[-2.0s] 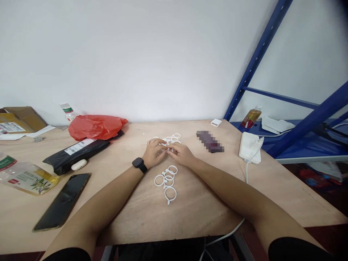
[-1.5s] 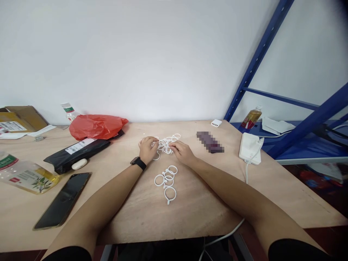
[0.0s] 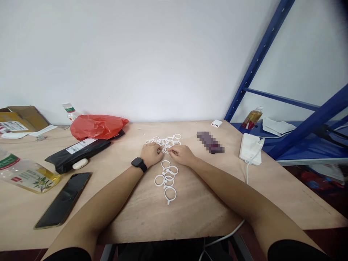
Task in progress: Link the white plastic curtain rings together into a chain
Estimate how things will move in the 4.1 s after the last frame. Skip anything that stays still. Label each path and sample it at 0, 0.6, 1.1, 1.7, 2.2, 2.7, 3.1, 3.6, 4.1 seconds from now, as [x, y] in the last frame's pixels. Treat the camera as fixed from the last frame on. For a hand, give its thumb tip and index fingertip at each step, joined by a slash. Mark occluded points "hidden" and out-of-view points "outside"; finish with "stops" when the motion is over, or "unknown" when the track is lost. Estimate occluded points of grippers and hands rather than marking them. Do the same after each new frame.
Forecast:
white plastic curtain ring: [166, 151] [167, 151] [168, 151] [168, 150] [168, 150] [167, 163] [174, 167] stops
left hand: [161, 152]/[160, 151] [166, 150]/[166, 151] [168, 149]/[166, 151] [168, 149]/[165, 151] [167, 149]/[168, 148] [164, 153]/[165, 151] [164, 151]/[164, 151] [164, 145]/[165, 145] [164, 145]/[165, 144]
right hand: [171, 152]/[168, 152] [170, 151]/[167, 148] [170, 150]/[168, 150] [171, 150]/[169, 150] [170, 151]/[168, 149] [168, 163]/[169, 164] [171, 152]/[168, 150] [172, 148]/[169, 145] [174, 144]/[173, 141]

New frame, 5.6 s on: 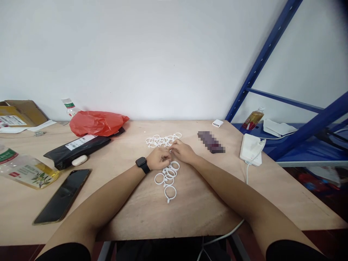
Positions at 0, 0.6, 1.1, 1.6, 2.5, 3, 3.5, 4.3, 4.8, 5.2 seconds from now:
white plastic curtain ring: [170, 156] [177, 162] stops
white plastic curtain ring: hidden [169, 146] [170, 146] [169, 146] [168, 147] [170, 160] hidden hidden hidden hidden
left hand: [171, 159]/[171, 163] [168, 147]/[168, 146] [169, 147]/[170, 146] [171, 148]/[170, 147] [167, 148]/[167, 148] [174, 160]/[173, 161] [171, 152]/[171, 153] [169, 147]/[170, 147] stops
right hand: [174, 150]/[169, 150] [170, 149]/[168, 148] [172, 146]/[169, 145] [171, 148]/[169, 148] [177, 142]/[173, 141] [177, 145]/[171, 141] [175, 145]/[171, 143] [171, 147]/[170, 145] stops

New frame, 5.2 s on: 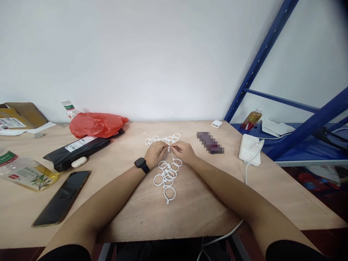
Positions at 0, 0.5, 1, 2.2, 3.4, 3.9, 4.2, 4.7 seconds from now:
white plastic curtain ring: [169, 148] [169, 158] [169, 161] [169, 161] hidden hidden hidden hidden
white plastic curtain ring: hidden hidden [166, 144] [168, 147] [165, 161] [165, 161] [165, 161] hidden
white plastic curtain ring: hidden hidden hidden hidden [177, 142] [170, 145] [168, 147] [169, 149]
left hand: [167, 148]/[169, 148] [172, 156]/[175, 157] [165, 144]/[166, 140] [168, 149]/[168, 148] [165, 148]/[166, 149] [169, 148]/[169, 145] [168, 148]/[169, 147] [168, 149]/[168, 149]
right hand: [172, 147]/[169, 147] [176, 146]/[174, 141] [171, 149]/[167, 142] [172, 147]/[169, 147] [175, 144]/[176, 139] [170, 149]/[167, 139] [170, 148]/[166, 145] [170, 149]/[168, 149]

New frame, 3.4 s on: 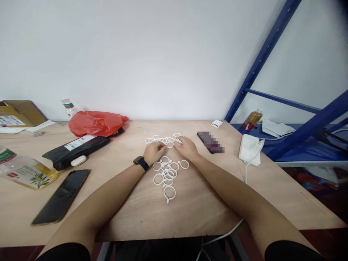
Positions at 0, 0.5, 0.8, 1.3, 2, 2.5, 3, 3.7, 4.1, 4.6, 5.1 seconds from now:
white plastic curtain ring: [177, 141] [170, 145] [168, 146] [169, 148] [174, 158] [174, 158] [174, 158] [174, 158] hidden hidden hidden
white plastic curtain ring: hidden hidden hidden hidden [175, 144] [166, 142] [168, 148] [169, 151] [174, 157] hidden hidden
left hand: [165, 147]/[166, 148] [169, 148]/[169, 145] [168, 147]/[169, 147] [168, 148]/[168, 149] [171, 151]/[173, 152] [164, 143]/[167, 137] [169, 149]/[170, 148] [169, 149]/[171, 148] [167, 147]/[170, 144] [165, 144]/[167, 140] [169, 150]/[169, 142]
right hand: [175, 144]/[176, 138] [170, 148]/[167, 139] [170, 148]/[166, 144] [170, 148]/[168, 148] [176, 146]/[176, 146] [170, 149]/[167, 150] [170, 148]/[167, 147] [176, 142]/[172, 141] [174, 148]/[171, 148] [171, 148]/[167, 148] [171, 146]/[169, 141]

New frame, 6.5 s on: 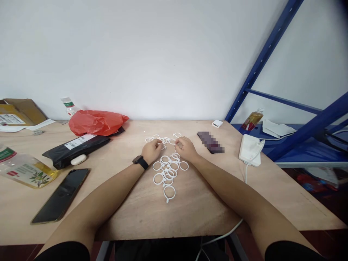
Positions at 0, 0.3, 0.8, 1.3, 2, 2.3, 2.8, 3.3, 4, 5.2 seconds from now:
white plastic curtain ring: [176, 146] [171, 153] [174, 155] hidden hidden hidden hidden hidden hidden hidden
white plastic curtain ring: hidden hidden hidden [167, 145] [169, 147] [169, 148] [169, 149] [177, 152] [177, 152] hidden
white plastic curtain ring: [177, 135] [177, 135] [177, 135] [177, 135] [177, 135] [177, 135] [177, 135] [177, 135] [177, 141] [169, 146]
left hand: [162, 143]/[162, 144] [163, 145]/[163, 146] [164, 146]/[164, 145] [165, 144]/[166, 139] [169, 148]/[168, 146] [169, 149]/[170, 149] [169, 149]/[168, 150] [171, 153]/[174, 152] [169, 148]/[170, 147] [168, 149]/[170, 148]
right hand: [177, 145]/[175, 145] [171, 148]/[170, 151] [173, 148]/[171, 147] [172, 148]/[169, 150] [170, 148]/[169, 147] [170, 149]/[169, 149] [171, 149]/[169, 150] [180, 140]/[179, 130] [177, 142]/[175, 141] [170, 149]/[169, 149]

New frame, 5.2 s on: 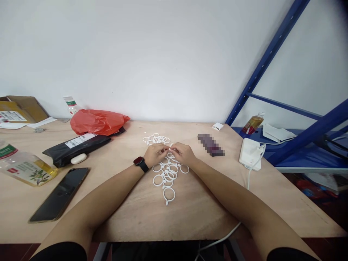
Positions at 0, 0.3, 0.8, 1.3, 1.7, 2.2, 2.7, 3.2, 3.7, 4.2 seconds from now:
white plastic curtain ring: hidden hidden hidden [160, 145] [163, 145] [164, 145] [168, 146] [169, 148] [169, 148] [172, 148]
left hand: [169, 150]/[171, 149] [168, 150]/[170, 150] [157, 145]/[157, 141] [163, 148]/[160, 148] [166, 149]/[163, 144] [164, 147]/[162, 148] [168, 150]/[168, 151] [169, 150]/[170, 149] [168, 151]/[170, 150] [154, 141]/[158, 137]

